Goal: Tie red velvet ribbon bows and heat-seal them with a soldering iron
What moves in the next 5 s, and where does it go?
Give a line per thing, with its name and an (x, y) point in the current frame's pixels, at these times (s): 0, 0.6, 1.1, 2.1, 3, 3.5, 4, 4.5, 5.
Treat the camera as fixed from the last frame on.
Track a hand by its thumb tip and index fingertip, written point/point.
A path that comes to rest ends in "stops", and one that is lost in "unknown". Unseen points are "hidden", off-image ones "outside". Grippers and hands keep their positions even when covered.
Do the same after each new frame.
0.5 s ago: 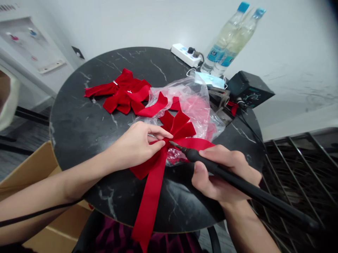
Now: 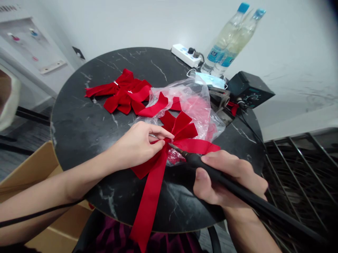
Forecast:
black soldering iron: (230, 184) (222, 189) (324, 123) (235, 102) (237, 102) stops
red velvet ribbon bow: (128, 93) (128, 93) (128, 93) (128, 93) (133, 87) (103, 63) (128, 125) (157, 140) (157, 140)
short red velvet strip: hidden hidden hidden (167, 137) (167, 137) (167, 137) (170, 128) (176, 117) (169, 114)
right hand: (197, 164)/(203, 162) (187, 166)/(191, 164) (304, 118)/(325, 119) (222, 104)/(223, 111) (136, 87)/(130, 80) (110, 60)/(105, 47) (170, 136)/(169, 129) (186, 119)/(176, 115) (178, 128)/(180, 118)

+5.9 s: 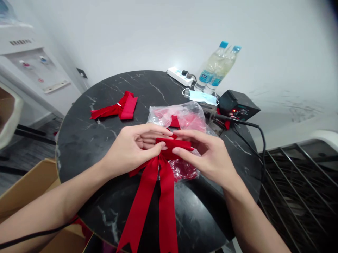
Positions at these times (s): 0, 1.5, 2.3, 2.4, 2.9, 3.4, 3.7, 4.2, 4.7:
red velvet ribbon bow: (159, 159) (159, 159) (159, 159) (159, 159) (159, 159) (159, 159) (156, 152) (157, 168) (160, 187)
short red velvet strip: (172, 145) (177, 153) (185, 160) (185, 161) (183, 155) (181, 150) (193, 147) (208, 147) (178, 203)
left hand: (167, 146)/(172, 136) (173, 153)/(177, 145) (181, 160)/(185, 154) (181, 158)/(184, 155) (178, 152)/(182, 150) (174, 157)/(173, 150) (154, 159)/(158, 152) (159, 176)/(164, 170) (167, 204)/(147, 172)
right hand: (175, 149)/(174, 134) (178, 153)/(176, 149) (187, 162)/(183, 159) (187, 162)/(184, 160) (184, 158)/(179, 153) (193, 153)/(189, 155) (204, 151)/(201, 152) (214, 152)/(211, 153) (182, 206)/(180, 205)

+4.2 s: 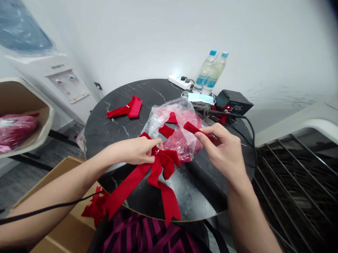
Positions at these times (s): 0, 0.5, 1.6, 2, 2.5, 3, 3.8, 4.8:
red velvet ribbon bow: (157, 154) (155, 157) (161, 146) (161, 145) (162, 145) (164, 144) (166, 144) (169, 145)
short red velvet strip: (192, 129) (167, 164) (158, 144) (161, 142) (162, 142) (163, 144) (165, 144) (169, 147)
left hand: (157, 155)/(162, 153) (156, 156)/(144, 139) (159, 144)/(156, 140) (160, 141)/(155, 142) (159, 140)/(154, 135) (161, 140)/(157, 136) (163, 139)/(156, 133) (168, 141)/(161, 136)
right hand: (197, 133)/(196, 134) (169, 165)/(168, 166) (160, 148)/(159, 153) (164, 146)/(164, 149) (165, 147)/(167, 146) (167, 148)/(171, 151) (167, 149)/(171, 152) (173, 149)/(177, 153)

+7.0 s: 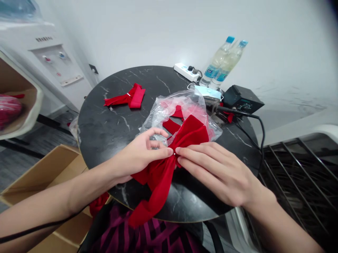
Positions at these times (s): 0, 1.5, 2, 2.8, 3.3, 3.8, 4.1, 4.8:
black soldering iron: (233, 111) (233, 111) (233, 111) (233, 111) (233, 111) (233, 111) (233, 111) (230, 126)
red velvet ribbon bow: (172, 153) (169, 148) (166, 136) (168, 131) (171, 129) (172, 122) (178, 124) (173, 132)
left hand: (177, 150)/(168, 139) (172, 150)/(170, 143) (170, 139)/(165, 131) (169, 126)/(164, 122) (176, 130)/(170, 116) (175, 121)/(169, 112) (180, 124)/(181, 121) (172, 131)/(176, 131)
right hand: (193, 169)/(178, 165) (179, 155)/(181, 149) (175, 149)/(178, 143) (165, 162)/(164, 158) (180, 147)/(176, 141) (212, 148)/(211, 149) (221, 111)/(225, 110) unknown

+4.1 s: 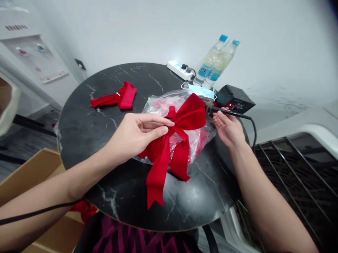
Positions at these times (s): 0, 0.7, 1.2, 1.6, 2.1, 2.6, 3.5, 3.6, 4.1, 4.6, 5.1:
black soldering iron: (226, 112) (222, 124) (214, 153) (209, 152) (206, 151) (200, 153) (265, 124) (272, 121) (232, 113) (226, 109) (224, 111)
red velvet ribbon bow: (171, 129) (166, 136) (163, 139) (163, 139) (163, 139) (162, 140) (162, 136) (163, 136) (165, 139) (166, 144) (170, 148)
left hand: (173, 129)/(174, 125) (165, 135)/(169, 134) (162, 140)/(167, 135) (162, 141)/(168, 135) (161, 140)/(167, 134) (161, 141)/(167, 135) (161, 138)/(164, 134) (162, 137)/(164, 134) (165, 139)/(169, 135) (167, 142)/(169, 135) (170, 151)/(173, 140)

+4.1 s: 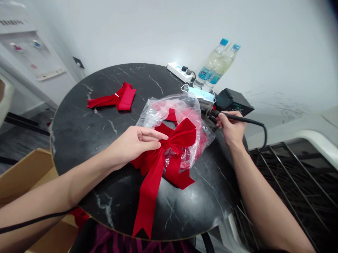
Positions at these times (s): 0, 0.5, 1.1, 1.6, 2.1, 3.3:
black soldering iron: (232, 117) (227, 114) (225, 116) stops
red velvet ribbon bow: (165, 144) (166, 149) (170, 154) (170, 153) (166, 154) (165, 155)
left hand: (164, 144)/(168, 139) (167, 147)/(169, 140) (170, 157)/(173, 145) (170, 152)/(172, 133) (168, 154)/(173, 134) (167, 155)/(173, 135)
right hand: (220, 114)/(224, 114) (212, 108)/(214, 114) (215, 118)/(216, 125) (189, 171)/(183, 153) (177, 162)/(170, 157) (175, 163)/(167, 162)

